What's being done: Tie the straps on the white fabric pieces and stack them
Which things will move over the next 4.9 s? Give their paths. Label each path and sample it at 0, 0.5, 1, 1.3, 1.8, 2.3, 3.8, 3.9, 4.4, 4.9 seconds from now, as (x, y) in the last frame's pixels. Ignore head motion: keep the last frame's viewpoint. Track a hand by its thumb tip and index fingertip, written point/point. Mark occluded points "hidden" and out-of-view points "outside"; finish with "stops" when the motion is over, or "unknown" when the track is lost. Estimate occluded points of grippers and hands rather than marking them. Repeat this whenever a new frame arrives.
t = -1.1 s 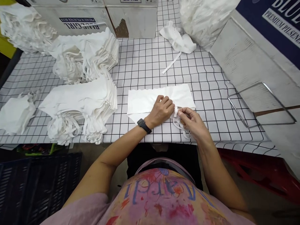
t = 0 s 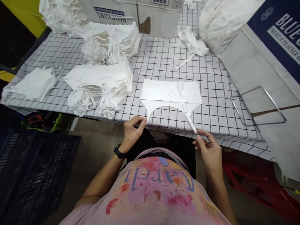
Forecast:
left hand: (146, 119)/(148, 122) (150, 133)/(151, 133) (146, 135)/(146, 135) (146, 131)/(145, 130) (150, 134)/(149, 133) (155, 139)/(147, 134) (160, 98)/(159, 98) (161, 97)/(160, 98) (161, 96)/(159, 100) (161, 97)/(158, 102)
right hand: (199, 135)/(199, 131) (159, 133)/(158, 131) (153, 143)/(149, 146) (158, 150)/(156, 147) (156, 146)/(157, 139) (159, 156)/(159, 155) (159, 102)/(160, 107) (159, 100)/(160, 106) stops

